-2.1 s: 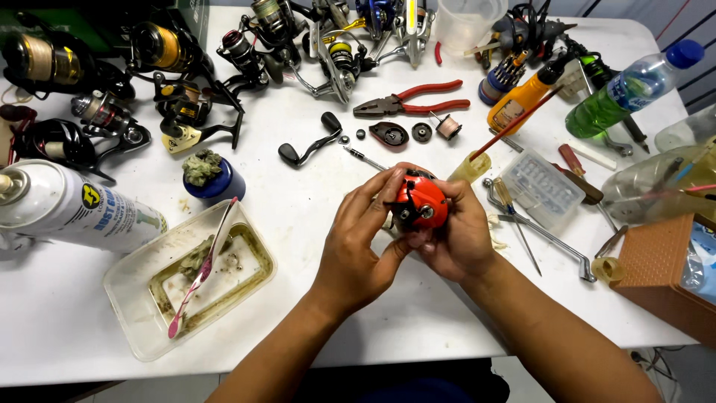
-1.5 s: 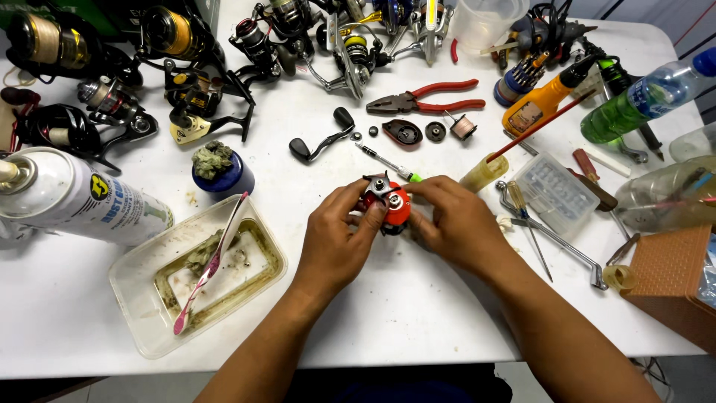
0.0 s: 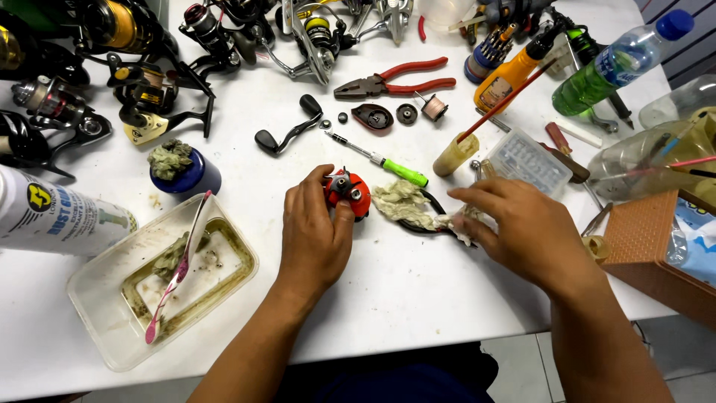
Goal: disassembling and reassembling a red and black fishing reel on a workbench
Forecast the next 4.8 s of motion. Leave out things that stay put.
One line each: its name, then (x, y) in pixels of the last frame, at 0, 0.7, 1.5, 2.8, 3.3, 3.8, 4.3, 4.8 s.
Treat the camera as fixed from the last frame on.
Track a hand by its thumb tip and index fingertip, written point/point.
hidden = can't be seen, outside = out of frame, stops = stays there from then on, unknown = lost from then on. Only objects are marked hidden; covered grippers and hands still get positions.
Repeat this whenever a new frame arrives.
red and black fishing reel body: (347, 195) (345, 193) (345, 193) (345, 193) (345, 193) (345, 193) (345, 193) (363, 197)
black double-knob reel handle: (291, 128) (291, 128) (299, 121) (245, 92) (257, 105) (268, 115) (258, 121) (258, 121)
crumpled white tissue: (464, 224) (428, 256) (409, 176) (409, 176) (409, 176) (409, 176) (409, 176) hidden
left hand: (339, 206)/(330, 172) (404, 209)/(410, 167) (292, 133)/(282, 125) (264, 107)/(256, 111) (264, 123)/(260, 113) (266, 136)/(275, 128) (298, 149)/(295, 133) (370, 207)/(360, 168)
right hand: (460, 220)/(455, 198) (424, 256)/(415, 248) (399, 165)/(386, 161) (325, 112)/(324, 115) (318, 124)/(318, 122) (318, 109)/(307, 90) (386, 147)/(384, 136) (386, 162)/(385, 153)

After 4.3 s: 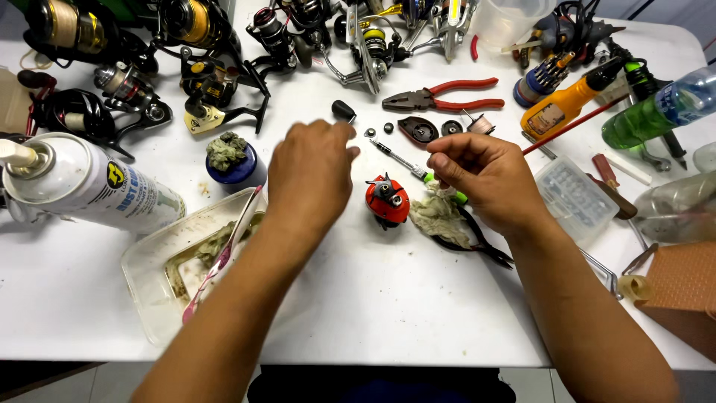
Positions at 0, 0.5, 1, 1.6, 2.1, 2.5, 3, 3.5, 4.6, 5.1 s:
red and black fishing reel body: (387, 201) (403, 207) (410, 218) (411, 222) (413, 223) (412, 216) stops
black double-knob reel handle: (341, 114) (341, 114) (341, 114) (341, 114) (341, 114) (341, 114) (359, 120) (471, 173) (468, 144) (475, 145)
small metal washer: hidden (425, 177) (413, 196) (409, 202) (410, 202) (413, 203) (413, 203) (413, 203) (413, 203) hidden
left hand: (348, 154)/(347, 138) (412, 217)/(407, 178) (417, 213)/(408, 186) (407, 202)/(407, 196) (410, 204)/(406, 200) (395, 189)/(394, 186) (329, 141)/(337, 143) (413, 177)/(431, 171) (411, 209)/(414, 190) (417, 205)/(417, 197)
right hand: (434, 160)/(432, 149) (435, 175)/(433, 166) (417, 196)/(412, 188) (415, 197)/(409, 185) (419, 201)/(410, 187) (428, 187)/(425, 172) (453, 171)/(454, 155) (461, 166)/(450, 153) (515, 142)/(496, 131) (524, 139)/(502, 126)

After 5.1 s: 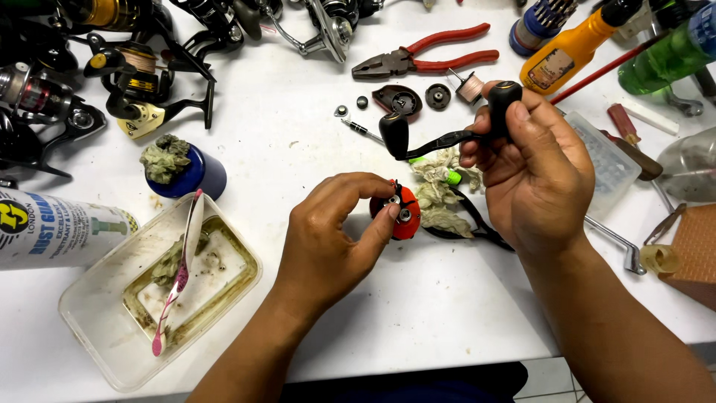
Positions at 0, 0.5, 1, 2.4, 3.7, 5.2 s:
black double-knob reel handle: (447, 139) (454, 137) (456, 138) (399, 199) (392, 202) (392, 202)
left hand: (392, 206)/(391, 196) (395, 207)/(396, 196) (360, 219)/(381, 212) (353, 226)/(347, 204) (344, 226)/(343, 199) (364, 232)/(358, 217)
right hand: (517, 109)/(490, 94) (525, 109)/(495, 94) (527, 109)/(497, 93) (420, 197)/(411, 141) (412, 197)/(402, 160) (410, 192)/(406, 158)

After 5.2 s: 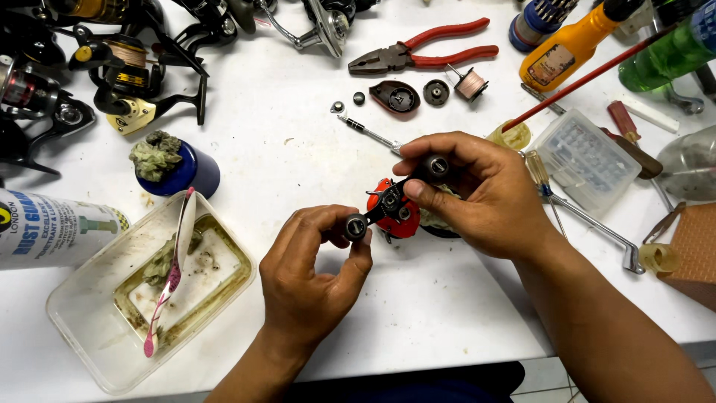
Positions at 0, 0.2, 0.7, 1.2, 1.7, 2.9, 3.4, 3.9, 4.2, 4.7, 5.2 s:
small metal handle nut: (337, 106) (337, 106) (337, 106) (337, 106) (337, 106) (337, 106) (334, 109) (327, 109) (325, 109) (317, 114) (347, 80)
left hand: (361, 231)/(356, 215) (363, 235)/(357, 224) (377, 222)/(368, 217) (376, 223)/(367, 225) (392, 234)/(362, 182) (388, 235)/(359, 197) (388, 239)/(353, 194) (385, 243)/(352, 188) (374, 242)/(347, 186) (370, 243)/(344, 183) (322, 220)/(332, 177)
right hand: (408, 190)/(404, 155) (406, 188)/(401, 147) (408, 188)/(399, 153) (406, 192)/(398, 162) (416, 189)/(416, 130) (363, 90)/(363, 100) (347, 107)/(340, 104) (341, 112)/(326, 108) (334, 102)/(334, 105) (328, 120)/(316, 114) (355, 89)/(374, 87)

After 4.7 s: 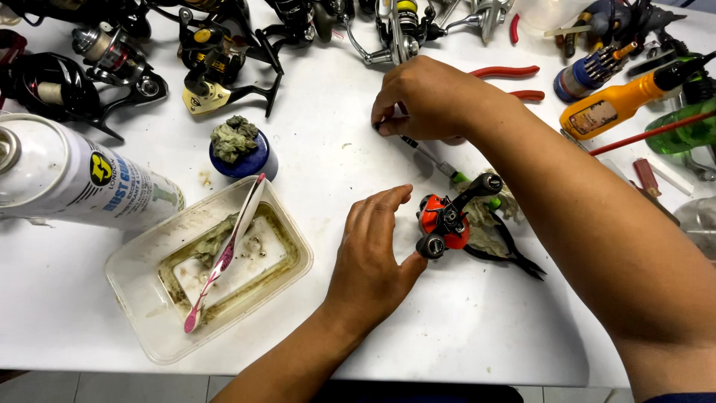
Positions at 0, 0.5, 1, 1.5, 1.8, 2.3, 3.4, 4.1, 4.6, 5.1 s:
small metal handle nut: (378, 124) (444, 98) (499, 223) (456, 218) (454, 216) (456, 217) (450, 216) stops
left hand: (419, 250)/(409, 190) (384, 221)/(403, 183) (398, 192)/(432, 179) (408, 233)/(430, 220) (417, 268)/(437, 225) (458, 239)/(451, 213) (451, 235)/(446, 213) (447, 236)/(443, 214) stops
right hand: (386, 131)/(376, 124) (444, 107)/(465, 109) (503, 238)/(503, 227) (453, 234)/(461, 222) (455, 230)/(461, 220) (461, 226)/(459, 212) (453, 225)/(453, 204) (450, 223)/(457, 209) (464, 220)/(453, 208) (451, 218)/(463, 210)

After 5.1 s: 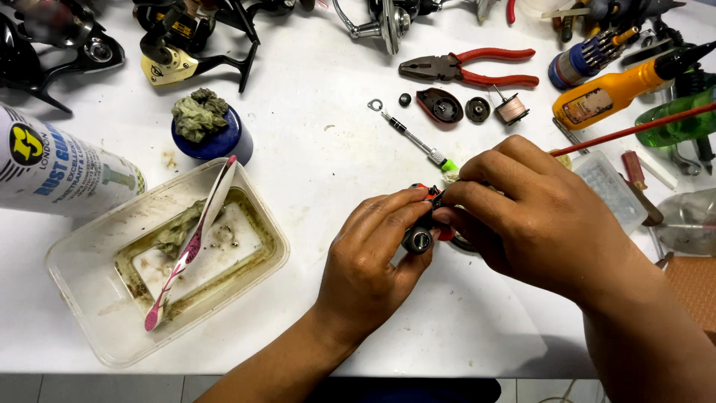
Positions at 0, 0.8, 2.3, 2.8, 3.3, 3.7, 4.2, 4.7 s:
black double-knob reel handle: (433, 213) (430, 217) (437, 214) (437, 215) (435, 217) (435, 217) (442, 213) (447, 210)
left hand: (431, 228)/(433, 202) (431, 227)/(430, 203) (436, 230)/(431, 203) (433, 229)/(432, 202) (438, 230)/(433, 203) (428, 232)/(431, 200) (442, 233)/(433, 206) (458, 240)/(432, 214)
right hand: (439, 209)/(451, 200) (440, 210)/(446, 198) (461, 206)/(440, 188) (442, 209)/(445, 197) (458, 204)/(435, 196) (458, 202)/(436, 197) (453, 206)/(449, 190) (460, 204)/(451, 188)

